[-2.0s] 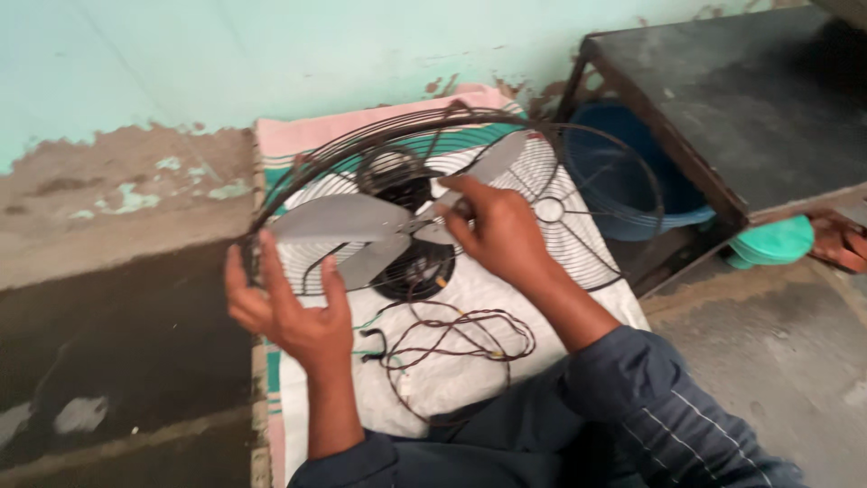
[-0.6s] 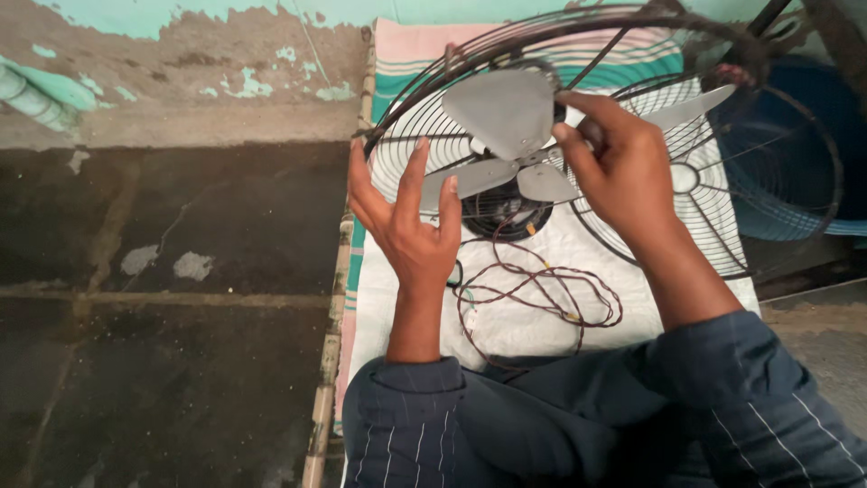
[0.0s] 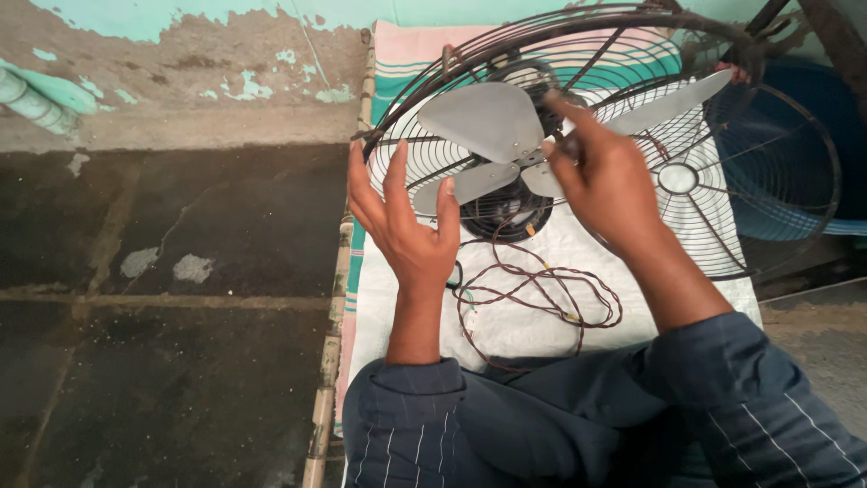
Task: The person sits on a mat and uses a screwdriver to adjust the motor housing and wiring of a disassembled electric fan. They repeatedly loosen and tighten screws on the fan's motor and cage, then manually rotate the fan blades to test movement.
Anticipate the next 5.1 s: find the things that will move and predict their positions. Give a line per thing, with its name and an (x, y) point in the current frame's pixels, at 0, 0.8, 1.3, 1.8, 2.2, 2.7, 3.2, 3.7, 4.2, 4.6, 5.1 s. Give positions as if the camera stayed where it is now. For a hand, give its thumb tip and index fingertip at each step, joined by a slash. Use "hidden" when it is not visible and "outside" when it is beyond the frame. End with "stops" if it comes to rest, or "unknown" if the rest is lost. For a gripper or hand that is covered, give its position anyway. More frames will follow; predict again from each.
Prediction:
dark-handled screwdriver: (572, 146) (621, 168) (637, 171) (644, 176) (645, 179) (623, 188) (607, 195) (550, 156) (555, 175) (557, 182) (551, 174)
left hand: (447, 182)/(404, 144) (444, 181)/(402, 142) (447, 177)/(395, 128) (446, 178)/(398, 130) (449, 181)/(402, 131) (449, 180)/(403, 131) (449, 179)/(398, 130) stops
right hand: (546, 151)/(552, 101) (594, 156)/(598, 154) (608, 160)/(610, 159) (616, 168)/(615, 170) (613, 171)/(611, 169) (593, 182)/(594, 184) (577, 187)/(585, 199) (523, 157)/(531, 124) (527, 177)/(528, 158) (532, 181)/(530, 165) (533, 170)/(529, 166)

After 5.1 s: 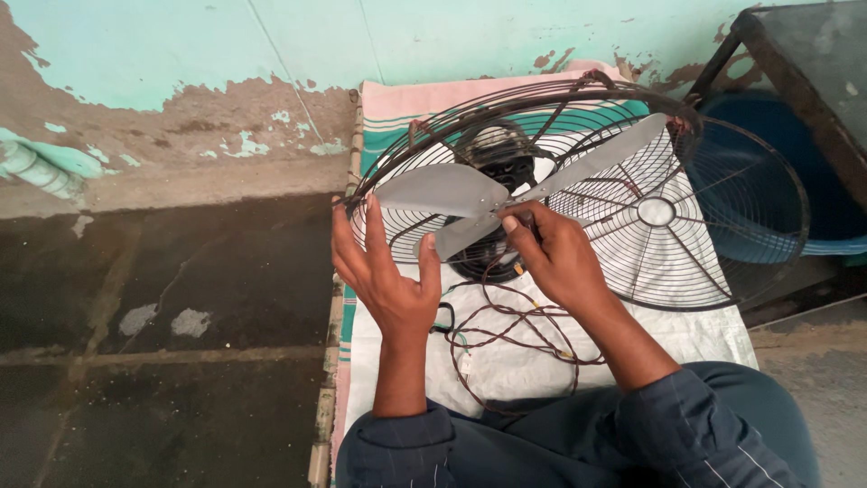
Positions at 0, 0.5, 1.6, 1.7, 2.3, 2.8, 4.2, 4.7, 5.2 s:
dark-handled screwdriver: (526, 224) (523, 224) (514, 236) (512, 236) (512, 237) (515, 236) (541, 270) (547, 282) (547, 282)
right hand: (507, 221)/(505, 217) (503, 220)/(505, 219) (488, 236)/(491, 224) (488, 238)/(491, 228) (487, 240)/(490, 230) (490, 240)/(494, 228) (536, 273)/(542, 253) (543, 314)/(548, 302) (553, 327)/(559, 314)

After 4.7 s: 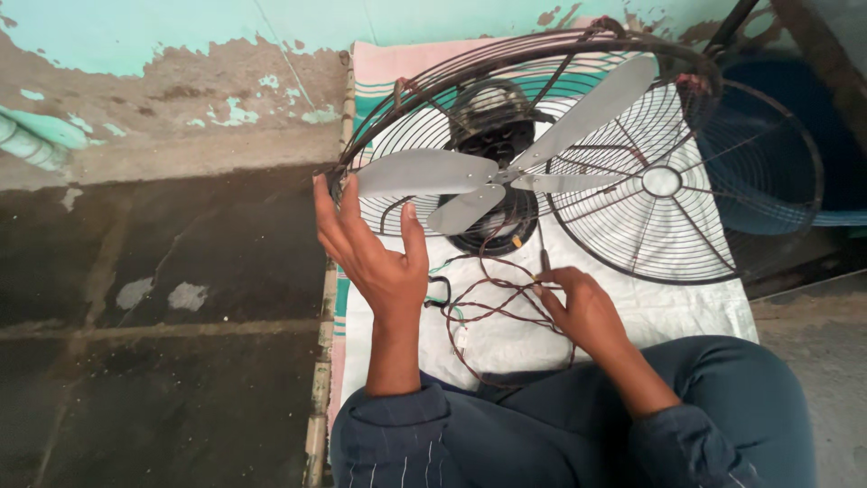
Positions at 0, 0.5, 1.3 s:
right hand: (538, 290)/(544, 278) (548, 304)/(554, 290) (548, 309)/(553, 300)

